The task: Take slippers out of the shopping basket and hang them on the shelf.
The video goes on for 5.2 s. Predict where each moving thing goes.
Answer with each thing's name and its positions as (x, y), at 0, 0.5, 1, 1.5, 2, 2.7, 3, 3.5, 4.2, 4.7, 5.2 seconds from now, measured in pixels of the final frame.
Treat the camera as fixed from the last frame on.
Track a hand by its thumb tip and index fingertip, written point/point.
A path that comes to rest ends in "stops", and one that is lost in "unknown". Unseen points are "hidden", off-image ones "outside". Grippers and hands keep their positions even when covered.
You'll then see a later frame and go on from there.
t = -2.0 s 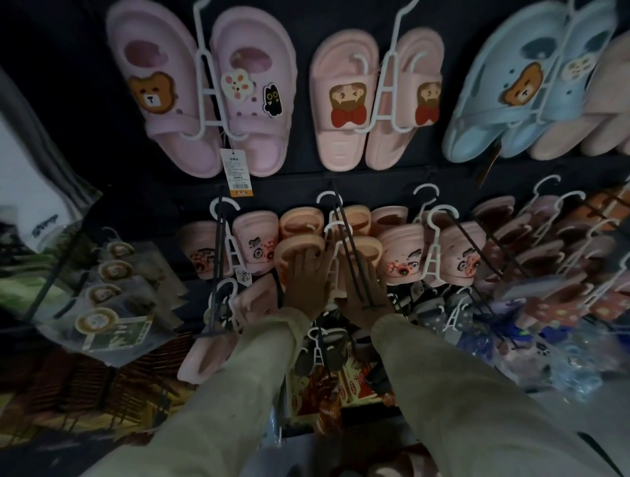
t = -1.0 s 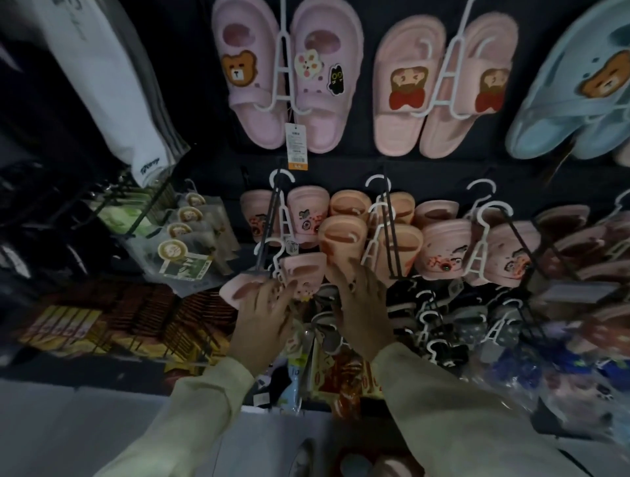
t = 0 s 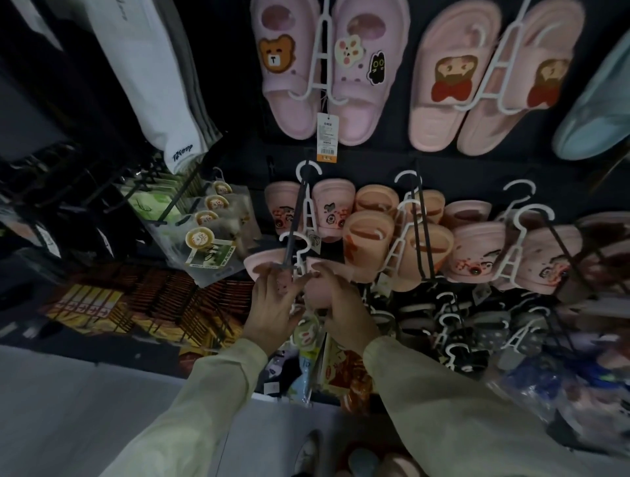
small pink bear slippers on hanger: (297, 277) (295, 286) (295, 305) (299, 337) (322, 397) (382, 368) (387, 347) (378, 338) (372, 340) (381, 355) (383, 359)
pink clogs with cartoon charms on hanger: (512, 256) (512, 256) (512, 256) (512, 256) (512, 256) (512, 256) (512, 256) (515, 257) (515, 260) (519, 275) (531, 307)
left hand: (300, 318)/(305, 274) (304, 326)/(308, 281) (311, 344)/(306, 298) (318, 380)/(308, 324) (336, 433)/(329, 371) (389, 412)/(395, 353) (383, 389)/(408, 332) (372, 380)/(393, 326) (369, 385)/(386, 333) (381, 401)/(397, 345) (382, 404)/(404, 354)
right hand: (324, 312)/(318, 264) (320, 314)/(313, 268) (326, 328)/(315, 282) (341, 351)/(320, 309) (365, 417)/(351, 376) (494, 344)/(505, 304) (490, 317)/(507, 286) (510, 273)/(492, 276) (509, 282)/(501, 279) (493, 306)/(499, 298) (551, 326)/(544, 310)

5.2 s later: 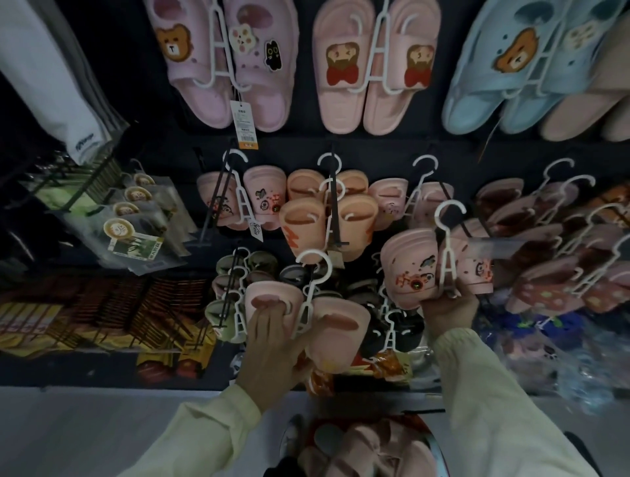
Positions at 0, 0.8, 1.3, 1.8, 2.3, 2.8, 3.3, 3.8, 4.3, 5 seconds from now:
small pink bear slippers on hanger: (306, 323) (298, 323) (266, 329) (205, 367) (111, 397) (88, 399) (116, 379) (122, 362) (130, 350) (150, 370)
pink clogs with cartoon charms on hanger: (438, 264) (451, 299) (430, 317) (348, 337) (260, 316) (235, 286) (241, 256) (237, 234) (233, 224) (237, 223)
left hand: (311, 364)/(324, 315) (305, 364)/(311, 308) (283, 370)/(278, 311) (236, 415)/(220, 345) (158, 421)/(121, 373) (145, 420)/(99, 376) (162, 398)/(125, 357) (161, 381)/(130, 345) (165, 370)/(138, 330) (187, 406)/(159, 356)
right hand: (453, 277)/(448, 266) (467, 315)/(456, 300) (451, 334)/(438, 317) (368, 340)/(363, 325) (286, 322)/(270, 311) (256, 291)/(254, 285) (256, 268)/(264, 268) (246, 249)/(240, 259) (242, 242)/(237, 247) (224, 249)/(222, 246)

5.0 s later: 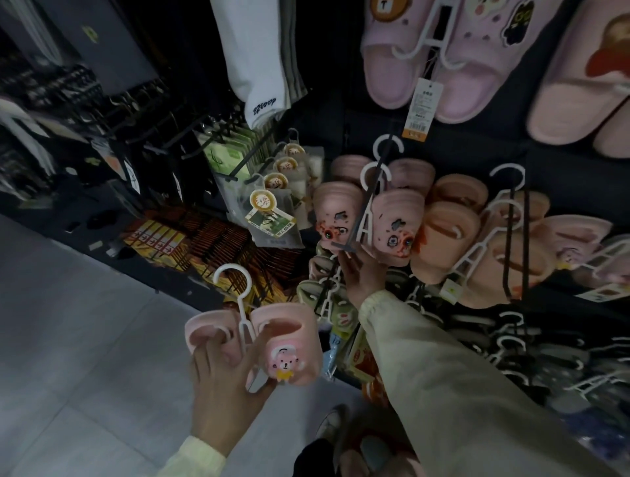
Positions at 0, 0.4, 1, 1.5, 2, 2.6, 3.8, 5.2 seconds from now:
small pink bear slippers on hanger: (254, 344) (254, 357) (268, 351) (311, 354) (430, 375) (567, 413) (606, 393) (588, 296)
left hand: (277, 393)/(264, 334) (280, 406)/(265, 343) (290, 401)/(283, 338) (326, 415)/(333, 342) (444, 445)/(466, 380) (573, 474)/outside (574, 410)/outside unknown
right hand: (346, 243)/(344, 238) (362, 238)/(361, 237) (361, 263)/(350, 272) (382, 350)/(391, 334) (455, 470)/(480, 398) outside (618, 447)/outside (584, 336)/outside

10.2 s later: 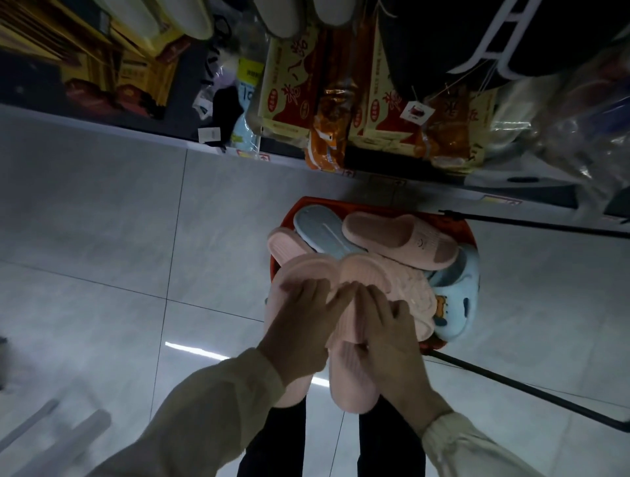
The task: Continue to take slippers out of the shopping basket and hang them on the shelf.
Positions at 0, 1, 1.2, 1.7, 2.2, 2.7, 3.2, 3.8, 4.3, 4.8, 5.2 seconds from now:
pair of large pink ribbed slides: (327, 329) (189, 366) (187, 361) (185, 355) (165, 389) hidden hidden hidden hidden hidden hidden
white plastic slipper hanger: (285, 310) (285, 310) (284, 293) (278, 306) (311, 299) hidden hidden hidden hidden hidden hidden
left hand: (325, 350)/(347, 286) (194, 382)/(191, 331) (194, 370)/(191, 324) (197, 355)/(194, 327) (180, 392)/(172, 319) unknown
right hand: (356, 349)/(363, 293) (274, 325)/(274, 289) (268, 329)/(264, 306) (286, 324)/(279, 317) (336, 330)/(316, 309) unknown

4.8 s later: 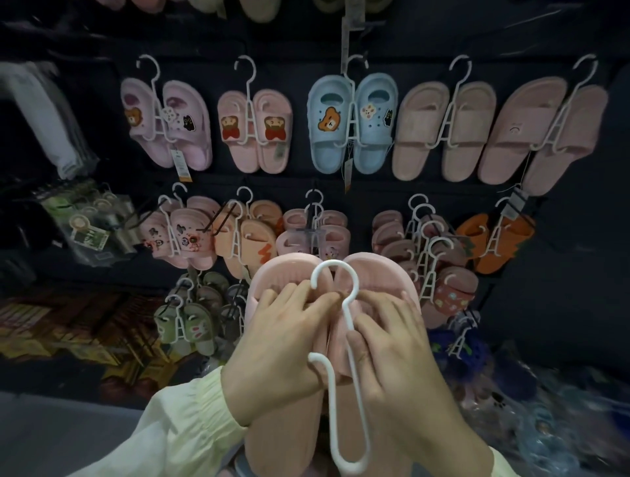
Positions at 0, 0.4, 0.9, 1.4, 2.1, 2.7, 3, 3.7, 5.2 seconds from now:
pair of large pink ribbed slides: (333, 359) (328, 379) (329, 379) (350, 369) (371, 395) (351, 459) outside outside outside
white plastic slipper hanger: (346, 366) (346, 378) (345, 384) (358, 374) (386, 353) (363, 405) outside outside outside
left hand: (338, 376)/(341, 300) (334, 397)/(331, 284) (315, 377)/(303, 267) (334, 368)/(326, 268) (343, 444)/(370, 332) outside/(344, 385) outside outside outside
right hand: (352, 329)/(338, 313) (350, 346)/(344, 366) (351, 362)/(346, 377) (366, 353)/(361, 359) (397, 331)/(381, 343) (377, 387)/(362, 405) (410, 438)/(379, 456) (507, 431)/(485, 420) outside

